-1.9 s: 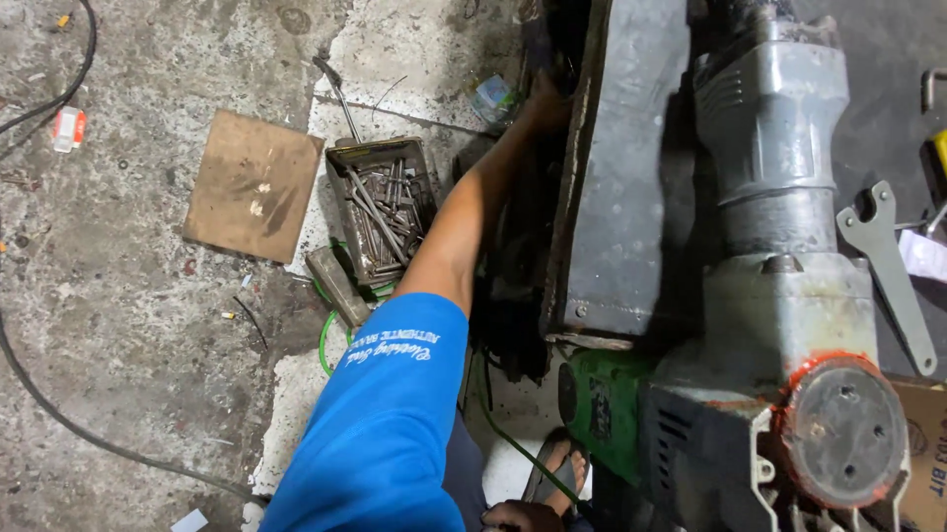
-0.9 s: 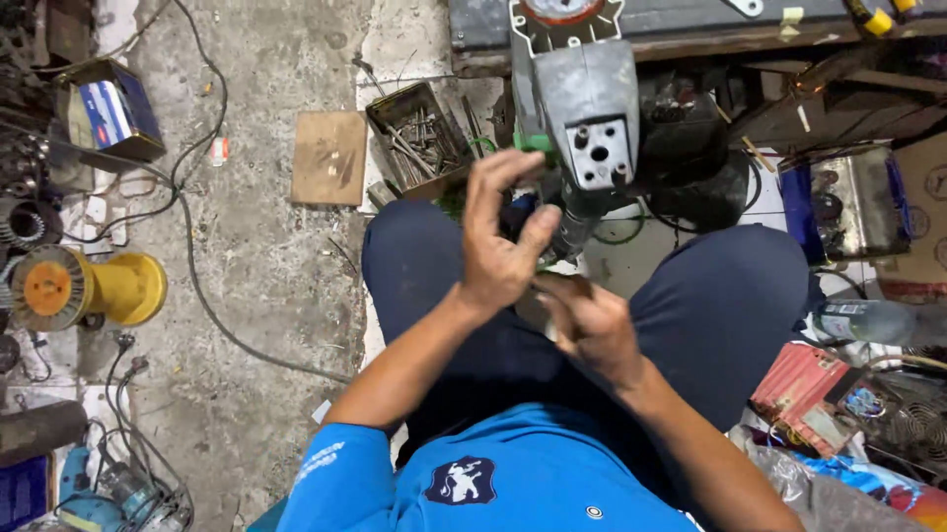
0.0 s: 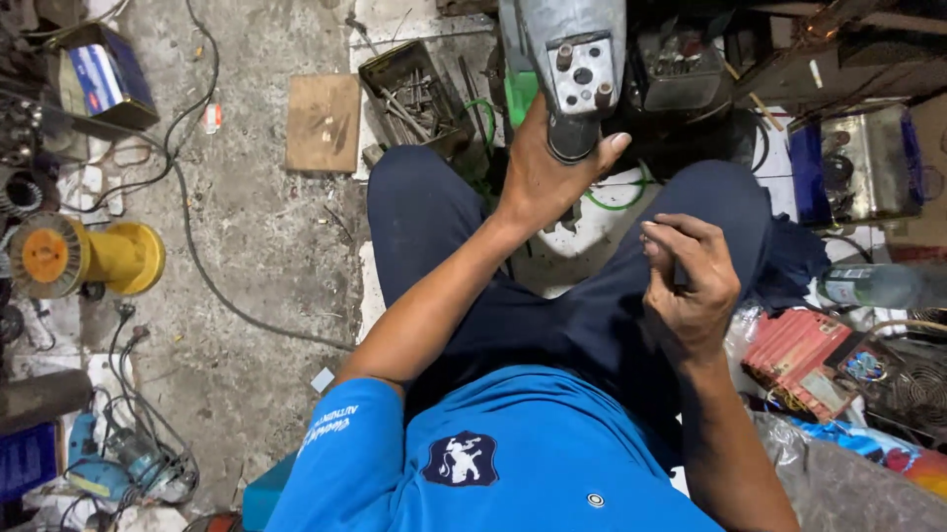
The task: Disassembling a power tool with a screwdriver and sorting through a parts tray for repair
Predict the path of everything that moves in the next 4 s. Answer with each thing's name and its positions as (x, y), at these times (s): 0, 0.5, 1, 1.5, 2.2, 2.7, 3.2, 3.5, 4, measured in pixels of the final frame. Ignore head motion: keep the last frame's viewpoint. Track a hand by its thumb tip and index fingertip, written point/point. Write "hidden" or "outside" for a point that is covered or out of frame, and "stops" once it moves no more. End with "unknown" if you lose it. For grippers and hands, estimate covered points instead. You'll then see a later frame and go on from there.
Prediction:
grey and green demolition hammer: (565, 21) (568, 55) (554, 78) (545, 73) (527, 19) outside outside (594, 29) (583, 15)
small metal bolt: (647, 241) (664, 206) (617, 215) (600, 205) hidden hidden hidden hidden hidden
left hand: (618, 142)/(592, 96) (570, 132)/(598, 99) (515, 97)/(586, 91) (481, 87)/(587, 77) (483, 89)/(573, 90) (504, 112)/(580, 121) (522, 117)/(562, 111) (545, 118)/(568, 81) (532, 111)/(539, 105)
right hand: (651, 242)/(648, 226) (658, 221)/(680, 198) (615, 224)/(632, 213) (599, 215)/(608, 203) (660, 5)/(664, 5) outside outside (602, 176)/(622, 104) (541, 153)/(562, 105)

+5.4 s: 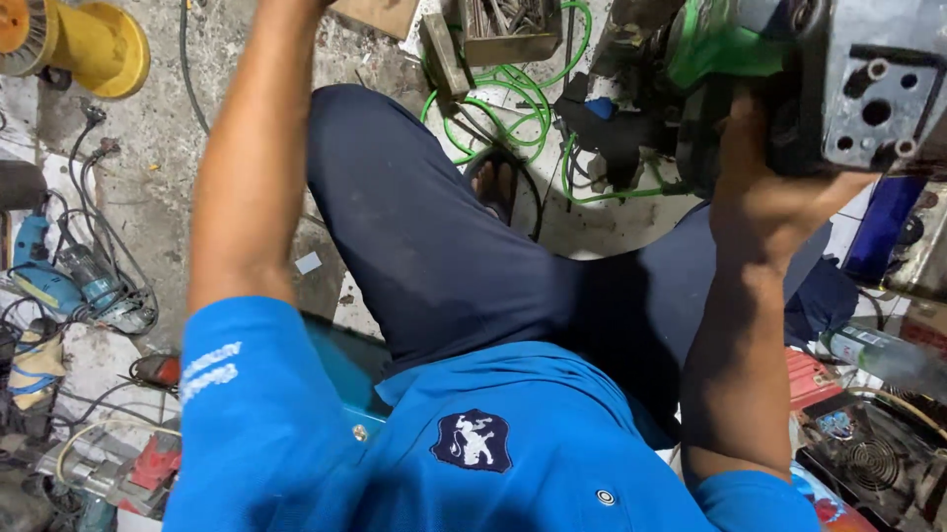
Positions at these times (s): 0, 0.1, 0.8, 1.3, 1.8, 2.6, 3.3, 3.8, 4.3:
grey and green demolition hammer: (843, 44) (842, 41) (811, 31) (797, 36) (836, 112) (879, 131) outside outside outside
grey rectangular block: (442, 56) (442, 56) (442, 56) (461, 17) (447, 12) (454, 15) (465, 20) stops
right hand: (748, 108)/(872, 102) (748, 106)/(871, 105) (775, 103)/(782, 94) (758, 120)/(743, 130) (788, 279)/(787, 335) (762, 278)/(811, 280) (709, 129)/(719, 114) (675, 119)/(718, 120) (659, 117)/(700, 117)

